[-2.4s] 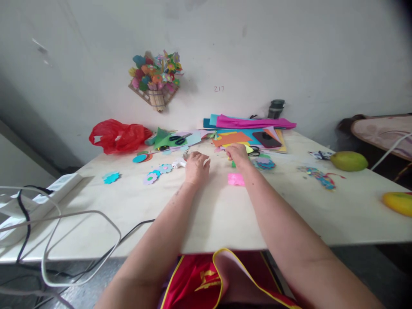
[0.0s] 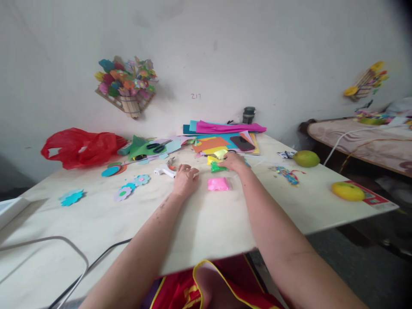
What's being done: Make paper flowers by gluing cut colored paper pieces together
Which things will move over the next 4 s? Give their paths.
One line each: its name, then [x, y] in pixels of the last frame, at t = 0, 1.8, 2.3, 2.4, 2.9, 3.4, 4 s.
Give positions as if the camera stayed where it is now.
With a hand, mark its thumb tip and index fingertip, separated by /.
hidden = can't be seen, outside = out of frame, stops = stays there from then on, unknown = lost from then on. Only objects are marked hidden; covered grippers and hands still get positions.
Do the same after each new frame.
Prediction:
green clay packet: [218, 167] [218, 167] [209, 162] [207, 162] [202, 161] stops
left hand: [196, 176]/[198, 172] [214, 180]/[214, 174] [215, 175]/[214, 169] [215, 175]/[213, 169] [208, 173]/[209, 170] [207, 173]/[206, 167] [224, 189]/[222, 178]

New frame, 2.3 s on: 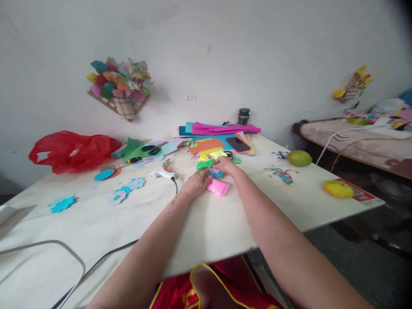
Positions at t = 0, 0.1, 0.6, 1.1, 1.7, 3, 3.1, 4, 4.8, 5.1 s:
pink clay packet: [218, 187] [218, 187] [218, 187] [218, 187] [218, 185] [203, 179] [203, 179] [202, 178] [201, 178] [197, 177]
stack of paper flower cutouts: [216, 173] [215, 173] [215, 173] [213, 175] [214, 175] [212, 176] [212, 176] [206, 177] stops
lilac paper flower cutout: hidden hidden hidden hidden hidden hidden hidden [197, 165] [187, 162] [184, 160]
left hand: [211, 177]/[210, 170] [211, 177]/[210, 170] [204, 175]/[205, 171] [203, 174]/[202, 168] [220, 191]/[218, 180] [199, 184]/[204, 173] [199, 184]/[204, 173] [199, 167]/[196, 165] [185, 163]/[181, 155] [182, 162]/[183, 158]
right hand: [213, 167]/[214, 168] [213, 164]/[213, 165] [216, 172]/[211, 168] [213, 173]/[211, 170] [212, 168]/[208, 169] [211, 174]/[208, 172] [211, 172]/[209, 172] [199, 164]/[203, 168] [212, 177]/[204, 175] [195, 181]/[193, 176]

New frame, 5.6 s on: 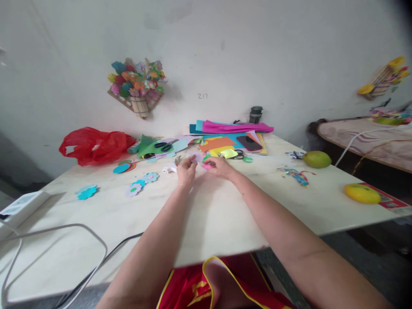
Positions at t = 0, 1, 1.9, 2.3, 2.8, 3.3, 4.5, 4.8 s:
left hand: [196, 160]/[196, 156] [202, 158]/[200, 156] [204, 160]/[199, 158] [206, 159]/[205, 161] [207, 160]/[206, 164] [207, 160]/[206, 164] [208, 163]/[205, 167] [206, 159]/[206, 165]
right hand: [206, 169]/[202, 166] [207, 161]/[203, 160] [205, 161]/[205, 159] [205, 160]/[206, 159] [205, 158]/[208, 160] [205, 159]/[208, 160] [207, 161]/[209, 163] [208, 156]/[209, 158]

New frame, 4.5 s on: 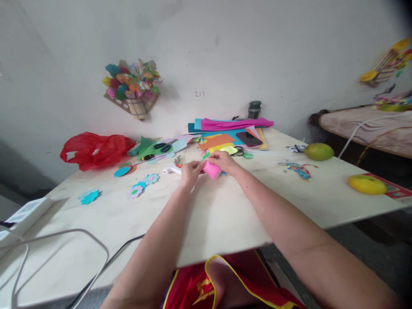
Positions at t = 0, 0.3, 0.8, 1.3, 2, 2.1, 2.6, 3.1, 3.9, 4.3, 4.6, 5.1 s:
right hand: [206, 159]/[208, 161] [206, 154]/[208, 156] [207, 157]/[211, 161] [207, 160]/[213, 163] [206, 161]/[210, 164] [206, 162]/[212, 164] [206, 159]/[212, 162] [207, 158]/[212, 161] [211, 160]/[209, 159] [212, 165]/[210, 162] [211, 165]/[208, 162] [209, 163]/[208, 161]

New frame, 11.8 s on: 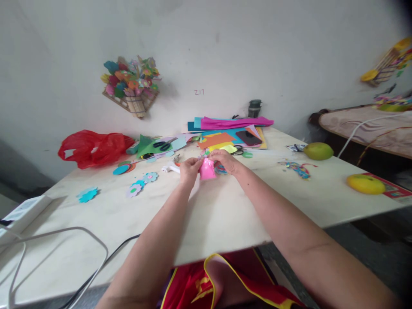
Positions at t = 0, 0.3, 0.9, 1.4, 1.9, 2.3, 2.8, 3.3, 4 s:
left hand: [205, 159]/[201, 164] [204, 158]/[201, 163] [203, 157]/[200, 163] [200, 156]/[196, 164] [206, 161]/[204, 161] [208, 164]/[205, 164] stops
right hand: [209, 159]/[210, 160] [208, 159]/[210, 159] [208, 158]/[210, 159] [205, 160]/[208, 161] [205, 158]/[211, 161] [205, 159]/[209, 162] [206, 160]/[208, 162] [206, 162]/[210, 164] [211, 150]/[211, 153]

